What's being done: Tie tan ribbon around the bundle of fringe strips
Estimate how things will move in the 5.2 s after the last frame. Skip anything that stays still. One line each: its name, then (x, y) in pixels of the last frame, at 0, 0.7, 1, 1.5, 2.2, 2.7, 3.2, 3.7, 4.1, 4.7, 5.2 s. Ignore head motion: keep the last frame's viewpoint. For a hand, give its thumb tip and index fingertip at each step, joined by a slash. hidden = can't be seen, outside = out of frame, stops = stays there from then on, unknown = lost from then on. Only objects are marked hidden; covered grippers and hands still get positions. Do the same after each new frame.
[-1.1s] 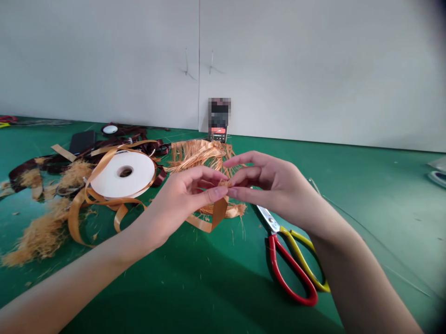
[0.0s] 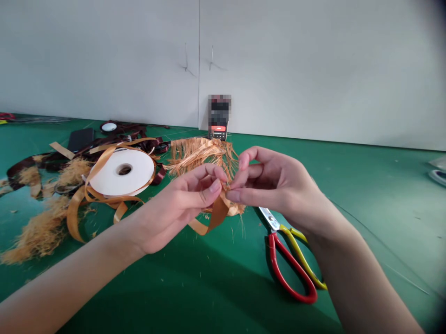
short tan ribbon strip: (218, 214) (208, 218) (207, 219) (206, 219) (216, 212) (222, 209) (220, 208) (219, 207) (218, 205) (223, 208) (232, 214)
left hand: (227, 184)/(225, 184) (226, 195)/(224, 175) (229, 192)/(222, 176) (227, 197)/(222, 181) (228, 190)/(219, 177) (223, 187)/(224, 190) (221, 180)/(224, 180) (224, 182)/(223, 187) (222, 173)/(224, 170) (222, 174)/(220, 179) (215, 162)/(214, 170)
right hand: (227, 205)/(245, 174) (231, 186)/(237, 168) (232, 184)/(236, 160) (231, 189)/(238, 165) (228, 183)/(233, 166) (229, 192)/(236, 173) (226, 182)/(231, 160) (227, 187)/(235, 172) (227, 181)/(238, 173) (225, 189)/(231, 181) (223, 201)/(230, 184)

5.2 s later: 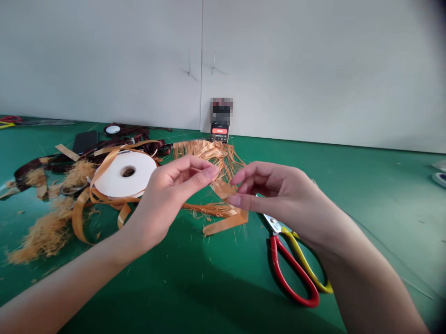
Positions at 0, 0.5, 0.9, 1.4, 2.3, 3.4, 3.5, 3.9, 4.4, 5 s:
short tan ribbon strip: (236, 217) (236, 222) (222, 216) (220, 215) (220, 220) (212, 215) (209, 216) (214, 217) (201, 219) (227, 189)
left hand: (219, 167)/(218, 174) (226, 182)/(217, 162) (229, 190)/(220, 169) (230, 189)/(219, 168) (228, 193)/(221, 171) (230, 195)/(223, 172) (228, 189)/(220, 169) (233, 197)/(221, 169) (232, 191)/(216, 168) (234, 195)/(221, 173)
right hand: (227, 204)/(234, 187) (226, 191)/(232, 195) (223, 185)/(225, 191) (232, 177)/(226, 188) (232, 180)/(229, 188) (234, 183)/(230, 192) (235, 183)/(231, 193) (239, 183)/(234, 195) (244, 181)/(237, 187) (248, 174)/(245, 182)

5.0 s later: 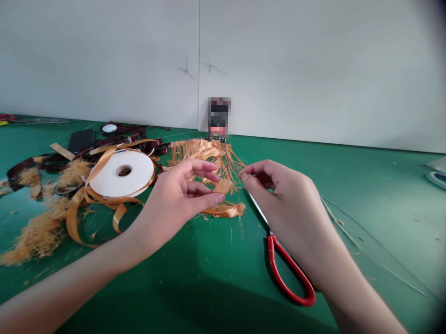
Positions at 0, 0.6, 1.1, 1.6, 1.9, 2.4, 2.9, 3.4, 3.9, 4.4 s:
short tan ribbon strip: (222, 188) (219, 197) (209, 225) (216, 222) (216, 219) (215, 226) (217, 233) (217, 229) (230, 233) (234, 226)
left hand: (229, 194)/(216, 172) (226, 203)/(223, 183) (226, 203)/(225, 190) (223, 202)/(222, 190) (224, 185)/(217, 177) (221, 183)/(217, 183) (236, 206)/(228, 184) (238, 203)/(231, 176) (237, 208)/(230, 178) (235, 209)/(233, 182)
right hand: (244, 173)/(241, 181) (248, 165)/(244, 172) (238, 167)/(235, 174) (255, 165)/(253, 171) (221, 215)/(214, 190) (211, 217)/(210, 214) (227, 177)/(225, 172) (231, 168)/(232, 182) (240, 162)/(236, 179) (243, 158)/(241, 176)

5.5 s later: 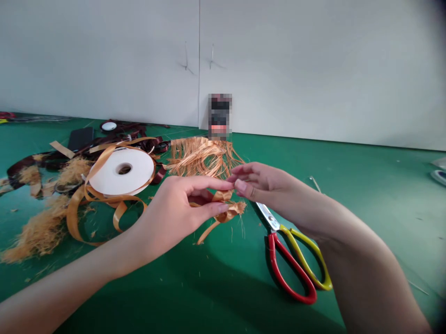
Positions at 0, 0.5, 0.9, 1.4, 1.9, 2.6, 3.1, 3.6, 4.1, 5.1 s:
short tan ribbon strip: (222, 213) (219, 204) (223, 211) (215, 229) (223, 227) (222, 229) (219, 224) (216, 228) (220, 229) (208, 226)
left hand: (234, 204)/(235, 188) (230, 209)/(226, 159) (235, 232)/(233, 162) (232, 192)/(229, 180) (230, 191)/(232, 180) (237, 205)/(230, 177) (233, 200)/(221, 171) (233, 195)/(227, 184) (230, 195)/(223, 181) (229, 203)/(221, 176)
right hand: (228, 181)/(229, 178) (218, 256)/(227, 250) (221, 190)/(227, 209) (221, 209)/(221, 216) (230, 208)/(231, 213) (229, 204)/(234, 206) (240, 168)/(242, 183) (225, 197)/(230, 180) (227, 204)/(239, 184) (230, 196)/(233, 174)

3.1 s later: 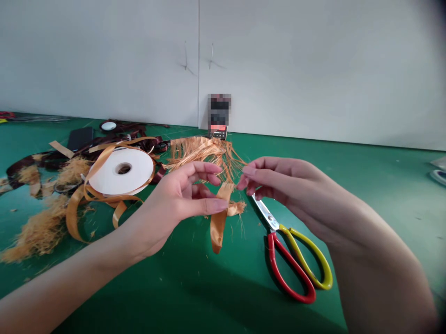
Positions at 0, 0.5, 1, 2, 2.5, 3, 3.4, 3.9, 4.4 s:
short tan ribbon strip: (218, 224) (215, 227) (219, 229) (208, 226) (210, 220) (208, 220) (207, 222) (198, 221) (202, 210)
left hand: (232, 200)/(220, 171) (232, 194)/(226, 184) (229, 195)/(223, 181) (228, 203)/(220, 176) (229, 192)/(221, 173) (224, 187)/(220, 173) (220, 191)/(220, 172) (215, 183)/(214, 165) (210, 181)/(208, 161)
right hand: (239, 168)/(241, 183) (224, 196)/(229, 179) (226, 203)/(238, 184) (229, 196)/(232, 174) (251, 166)/(261, 153) (239, 188)/(243, 180) (252, 210)/(260, 207) (285, 247)/(290, 244) (288, 245)/(291, 246)

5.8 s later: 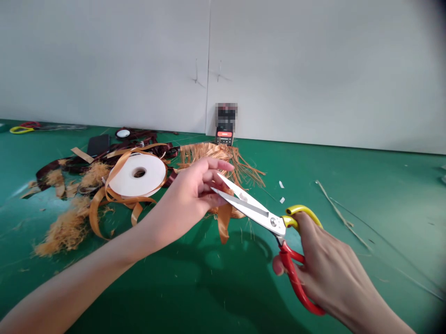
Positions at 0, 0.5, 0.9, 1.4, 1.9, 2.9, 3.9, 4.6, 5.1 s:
short tan ribbon strip: (224, 218) (222, 220) (221, 220) (221, 221) (221, 222) (218, 210) (240, 210) (235, 212) (232, 211)
large scissors with red and yellow handles: (282, 230) (276, 226) (275, 225) (275, 224) (275, 224) (287, 235) stops
left hand: (227, 197)/(232, 172) (226, 199)/(232, 174) (226, 196)/(230, 173) (225, 200)/(232, 174) (227, 200)/(232, 176) (230, 179)/(228, 169) (239, 188)/(235, 179) (242, 194)/(229, 170) (241, 195)/(228, 174)
right hand: (271, 244)/(287, 231) (266, 237)/(283, 233) (269, 233)/(286, 235) (271, 231)/(286, 231) (278, 225)/(285, 235) (292, 244)/(303, 244) (239, 190)/(239, 199) (243, 188)/(243, 193) (253, 172)/(251, 178)

